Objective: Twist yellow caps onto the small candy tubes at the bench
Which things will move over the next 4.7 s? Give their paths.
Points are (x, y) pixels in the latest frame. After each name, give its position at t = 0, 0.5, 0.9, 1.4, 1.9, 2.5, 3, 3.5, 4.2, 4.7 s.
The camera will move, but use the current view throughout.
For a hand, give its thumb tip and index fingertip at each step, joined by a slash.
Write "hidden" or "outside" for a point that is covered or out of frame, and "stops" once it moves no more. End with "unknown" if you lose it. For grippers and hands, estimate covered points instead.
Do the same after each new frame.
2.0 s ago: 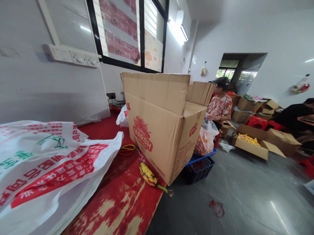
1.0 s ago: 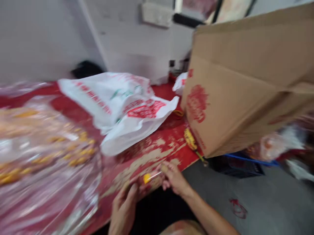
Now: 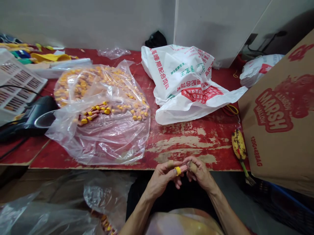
candy tube with yellow cap: (183, 168) (180, 168) (178, 162) (177, 163) (196, 159) (193, 157) (183, 158) (174, 164) (178, 160) (181, 157)
left hand: (181, 169)/(185, 163) (179, 168)/(182, 165) (169, 162)/(173, 157) (173, 168)/(172, 159) (162, 157)/(163, 155) (163, 156)/(163, 155) (170, 162)/(170, 158) (173, 168)/(171, 161) (163, 159)/(162, 154) (162, 159)/(162, 156)
right hand: (188, 163)/(183, 165) (185, 162)/(181, 163) (185, 164)/(183, 160) (181, 164)/(179, 159) (199, 159)/(199, 160) (195, 158)/(194, 159) (186, 163)/(184, 156) (178, 167)/(175, 161) (184, 154)/(185, 156) (178, 152)/(181, 157)

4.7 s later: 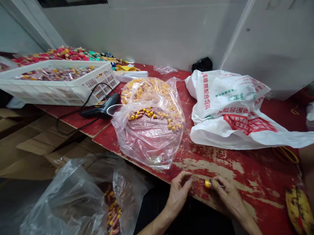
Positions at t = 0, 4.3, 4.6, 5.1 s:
pink candy with yellow cap: hidden hidden (138, 117) (192, 163)
left hand: (194, 179)/(192, 175) (139, 114)/(139, 115) (142, 119)/(140, 116) (190, 164)/(193, 162)
right hand: (210, 178)/(210, 185) (192, 176)/(188, 175) (194, 175)/(190, 175) (216, 131)/(213, 127)

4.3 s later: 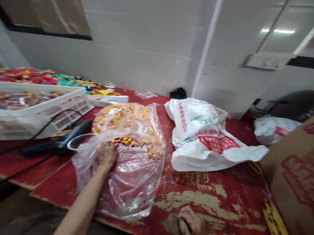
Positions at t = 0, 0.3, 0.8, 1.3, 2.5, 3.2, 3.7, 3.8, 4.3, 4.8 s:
pink candy with yellow cap: hidden (116, 152) (179, 202) (178, 198) (186, 210) (195, 222) (195, 223) (196, 223) (200, 224) (204, 224)
small clear plastic tube: hidden hidden hidden hidden (207, 210) (206, 224) (203, 231) (205, 230) (208, 228) (211, 226)
left hand: (116, 147)/(117, 148) (120, 153)/(118, 150) (177, 204)/(180, 201) (174, 202)/(177, 197) (184, 214)/(179, 204) (192, 226)/(190, 216) (191, 227)/(194, 217) (193, 228)/(195, 218) (190, 221)/(188, 213) (193, 225)/(194, 221)
right hand: (181, 221)/(177, 221) (183, 219)/(179, 221) (198, 156)/(195, 152) (187, 152)/(188, 149) (207, 209)/(209, 199) (200, 229)/(201, 220) (197, 231)/(194, 221) (199, 227)/(196, 221) (211, 224)/(209, 226) (211, 224)/(207, 222)

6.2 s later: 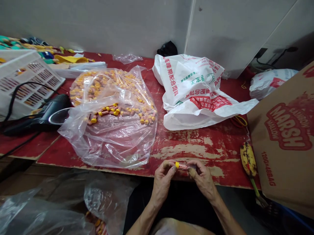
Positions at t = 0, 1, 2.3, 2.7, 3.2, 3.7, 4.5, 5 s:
right hand: (188, 168)/(186, 166) (191, 166)/(188, 167) (192, 166)/(192, 171) (192, 166)/(192, 174) (191, 166)/(192, 174) (190, 168)/(187, 166) (191, 167)/(189, 169) (191, 168)/(189, 171)

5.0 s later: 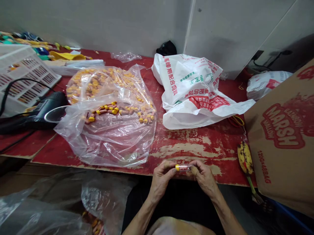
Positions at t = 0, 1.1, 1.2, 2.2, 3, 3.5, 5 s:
pink candy with yellow cap: (180, 168) (179, 167) (179, 167) (180, 167) (181, 168) (184, 173) (186, 181)
small clear plastic tube: (185, 168) (185, 168) (184, 168) (185, 167) (186, 168) (191, 173) (192, 182)
left hand: (177, 169)/(177, 166) (177, 169)/(177, 166) (177, 169)/(177, 166) (177, 169)/(177, 165) (178, 170)/(178, 167) (181, 175)/(181, 171) (185, 187)/(184, 180)
right hand: (189, 166)/(188, 169) (189, 167)/(187, 167) (190, 166)/(189, 170) (189, 165)/(186, 166) (188, 166)/(187, 167) (193, 173)/(190, 170) (196, 175)/(195, 185)

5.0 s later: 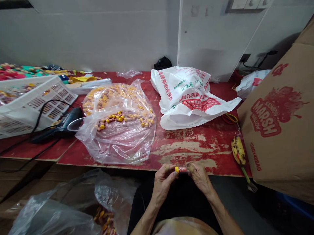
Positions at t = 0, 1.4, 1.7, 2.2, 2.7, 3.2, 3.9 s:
pink candy with yellow cap: (180, 170) hidden hidden (185, 154) (185, 149) (184, 149) hidden
small clear plastic tube: (184, 170) hidden hidden (189, 156) (188, 154) (187, 155) hidden
left hand: (178, 173)/(177, 168) (161, 160)/(166, 160) (165, 155)/(169, 155) (165, 159)/(168, 158) stops
right hand: (188, 164)/(190, 174) (194, 161)/(193, 162) (193, 161)/(192, 161) (189, 159)/(188, 153) (188, 148)/(187, 156) (187, 149)/(180, 150) (188, 157)/(192, 163)

